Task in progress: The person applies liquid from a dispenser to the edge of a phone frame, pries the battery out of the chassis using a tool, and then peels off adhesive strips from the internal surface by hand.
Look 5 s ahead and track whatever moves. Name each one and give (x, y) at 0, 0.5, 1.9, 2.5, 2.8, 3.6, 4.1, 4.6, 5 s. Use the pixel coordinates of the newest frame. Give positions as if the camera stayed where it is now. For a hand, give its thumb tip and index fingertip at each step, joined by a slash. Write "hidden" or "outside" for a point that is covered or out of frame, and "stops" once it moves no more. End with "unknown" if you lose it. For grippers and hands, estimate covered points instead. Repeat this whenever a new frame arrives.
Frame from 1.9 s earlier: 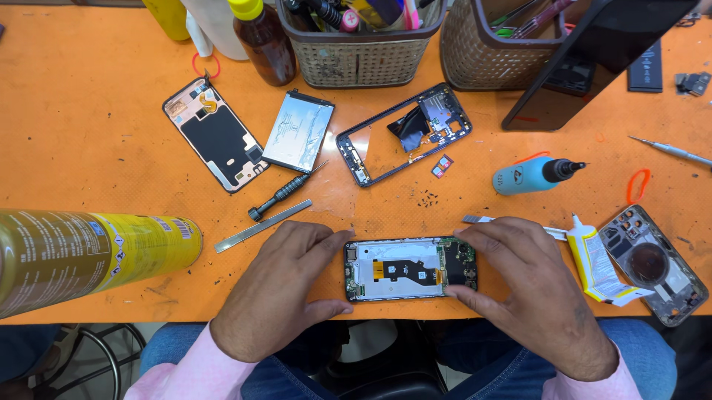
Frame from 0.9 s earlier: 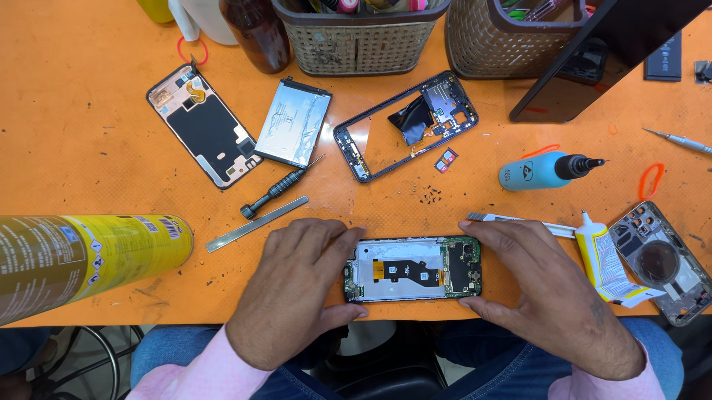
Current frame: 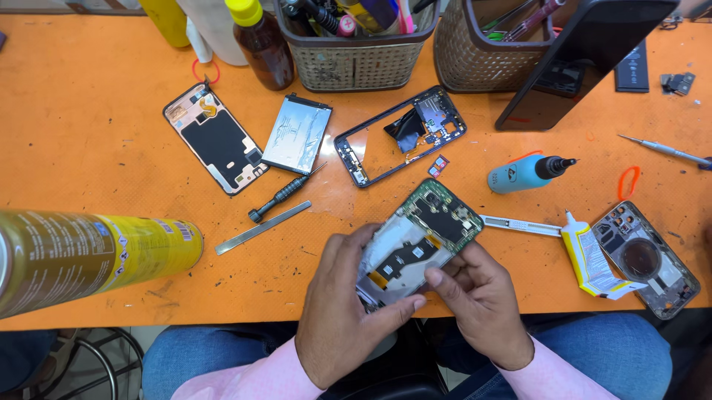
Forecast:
opened phone chassis with green circuit board: (414, 244) (409, 284) (427, 282) (424, 281) (425, 285) (415, 284) (348, 247) (352, 252) (363, 258)
left hand: (419, 302)/(373, 225) (370, 267)/(425, 265) (411, 303)/(435, 260) (409, 302)/(430, 262) (411, 305)/(434, 255) (385, 278)/(427, 269) (298, 250)/(375, 238) (302, 254)/(377, 241) (309, 258)/(388, 250)
right hand: (433, 274)/(430, 239) (442, 278)/(429, 258) (447, 274)/(454, 260) (448, 271)/(457, 258) (447, 275)/(456, 261) (434, 266)/(454, 242) (453, 288)/(446, 249) (464, 293)/(505, 272) (485, 250)/(486, 242)

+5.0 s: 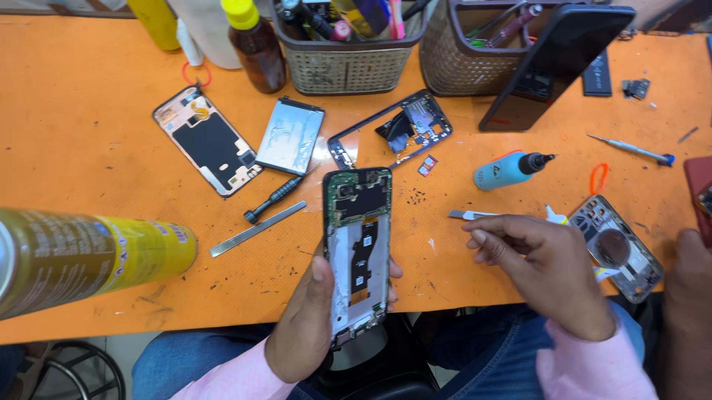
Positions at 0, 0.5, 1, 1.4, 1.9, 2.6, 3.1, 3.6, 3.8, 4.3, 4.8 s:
opened phone chassis with green circuit board: (358, 256) (393, 267) (386, 261) (388, 260) (391, 262) (368, 245) (352, 239) (360, 242) stops
left hand: (307, 256)/(382, 248) (368, 272)/(402, 239) (362, 259)/(396, 236) (358, 260)/(397, 233) (360, 264)/(403, 240) (328, 235)/(386, 239) (305, 241)/(380, 237) (324, 257)/(379, 239) (328, 256)/(379, 241) (330, 246)/(376, 234) (322, 240)/(378, 229)
right hand: (473, 245)/(473, 237) (414, 239)/(434, 217) (408, 254)/(442, 242) (407, 270)/(418, 238) (402, 275)/(410, 259) (405, 302)/(418, 267) (398, 291)/(399, 281) (389, 297)/(390, 283) (389, 301)/(387, 282) (388, 295)/(387, 280) (393, 299)/(392, 280)

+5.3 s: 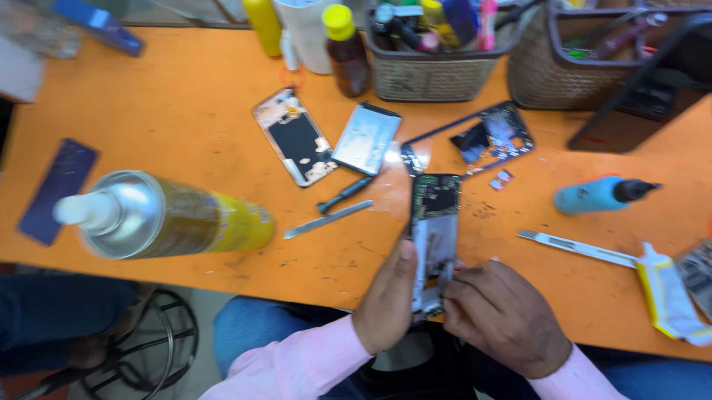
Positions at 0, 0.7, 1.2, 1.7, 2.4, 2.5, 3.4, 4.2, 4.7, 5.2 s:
opened phone chassis with green circuit board: (434, 244) (430, 242) (429, 235) (428, 243) (428, 245) (427, 243) (417, 233) (479, 257) (492, 264) (497, 259)
left hand: (400, 243)/(448, 244) (395, 242)/(437, 227) (397, 233)/(438, 231) (399, 240)/(439, 235) (402, 241)/(436, 225) (401, 241)/(436, 228) (392, 270)/(404, 208) (446, 260)/(440, 222) (445, 272)/(442, 234) (443, 264)/(438, 225)
right hand: (449, 298)/(448, 288) (449, 298)/(449, 286) (452, 304)/(450, 287) (447, 303)/(450, 287) (448, 300)/(448, 282) (449, 299)/(449, 282) (452, 307)/(457, 278) (555, 295)/(546, 268) (584, 269)/(593, 233) (579, 256)/(585, 239)

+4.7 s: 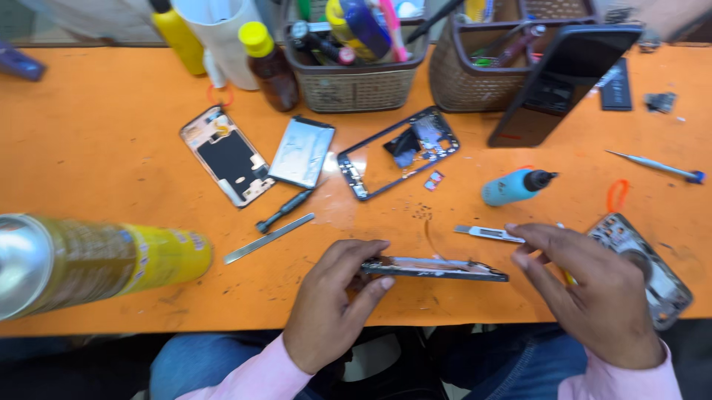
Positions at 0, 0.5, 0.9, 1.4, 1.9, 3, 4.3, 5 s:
opened phone chassis with green circuit board: (432, 269) (437, 263) (435, 254) (432, 252) (429, 252) (431, 252) (424, 253) (425, 258)
white utility knife: (501, 234) (506, 242) (557, 266) (402, 293) (393, 292) hidden (252, 244) (248, 274)
left hand: (389, 281)/(384, 245) (387, 274)/(380, 235) (373, 261)/(375, 231) (363, 268)/(375, 233) (372, 310)/(373, 281) (341, 279)/(340, 261) (347, 260)/(358, 239) (348, 272)/(354, 253)
right hand: (513, 263)/(517, 228) (510, 250)/(514, 234) (550, 278)/(560, 263) (417, 289)/(417, 267) (414, 259)/(400, 231) (403, 259)/(395, 233) (403, 260)/(391, 239) (400, 258)/(396, 241)

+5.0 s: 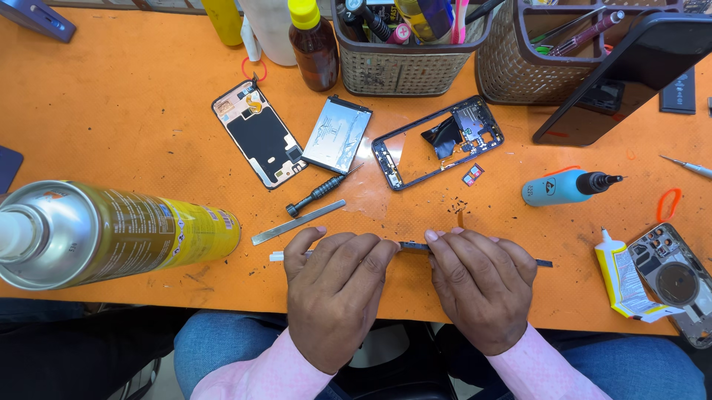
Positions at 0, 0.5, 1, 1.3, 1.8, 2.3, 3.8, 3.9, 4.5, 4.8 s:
white utility knife: (278, 257) (275, 263) (277, 272) (277, 273) (284, 281) (283, 250) (277, 254) (277, 255) (290, 258) (292, 237)
left hand: (381, 262)/(391, 243) (379, 263)/(384, 241) (378, 266)/(382, 243) (379, 267)/(383, 245) (380, 267)/(385, 245) (383, 267)/(390, 245) (383, 257)/(392, 241) (383, 258)/(392, 240) (397, 274)/(401, 244) (393, 270)/(399, 251)

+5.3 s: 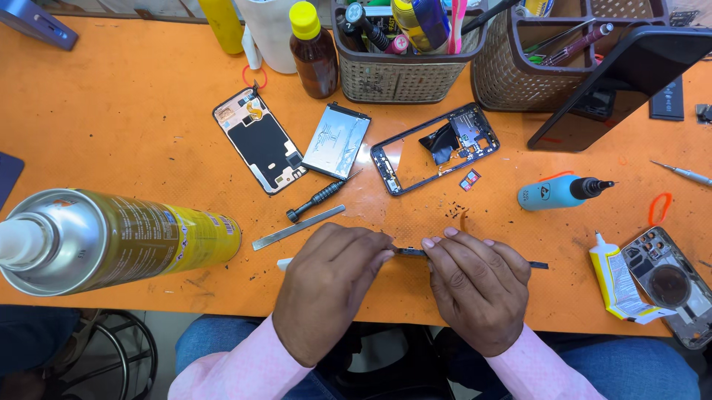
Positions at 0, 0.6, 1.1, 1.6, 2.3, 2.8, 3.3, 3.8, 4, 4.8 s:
opened phone chassis with green circuit board: (465, 258) (462, 257) (462, 257) (462, 258) (462, 259) (464, 260) (463, 260) (461, 280) (449, 286) (476, 296)
white utility knife: (285, 263) hidden hidden hidden hidden (279, 257) (279, 257) (283, 291) (277, 304) hidden
left hand: (388, 258)/(386, 243) (381, 261)/(381, 245) (383, 272)/(385, 249) (377, 276)/(384, 248) (373, 277)/(383, 257) (373, 277)/(386, 249) (375, 270)/(384, 249) (372, 295)/(383, 276) (376, 299)/(383, 287) (355, 295)/(360, 285)
right hand: (435, 256)/(430, 241) (433, 256)/(428, 240) (432, 256)/(429, 240) (433, 257)/(429, 242) (432, 256)/(427, 244) (434, 257)/(427, 246) (436, 258)/(426, 246) (448, 294)/(443, 266) (448, 306)/(443, 277) (474, 294)/(517, 276)

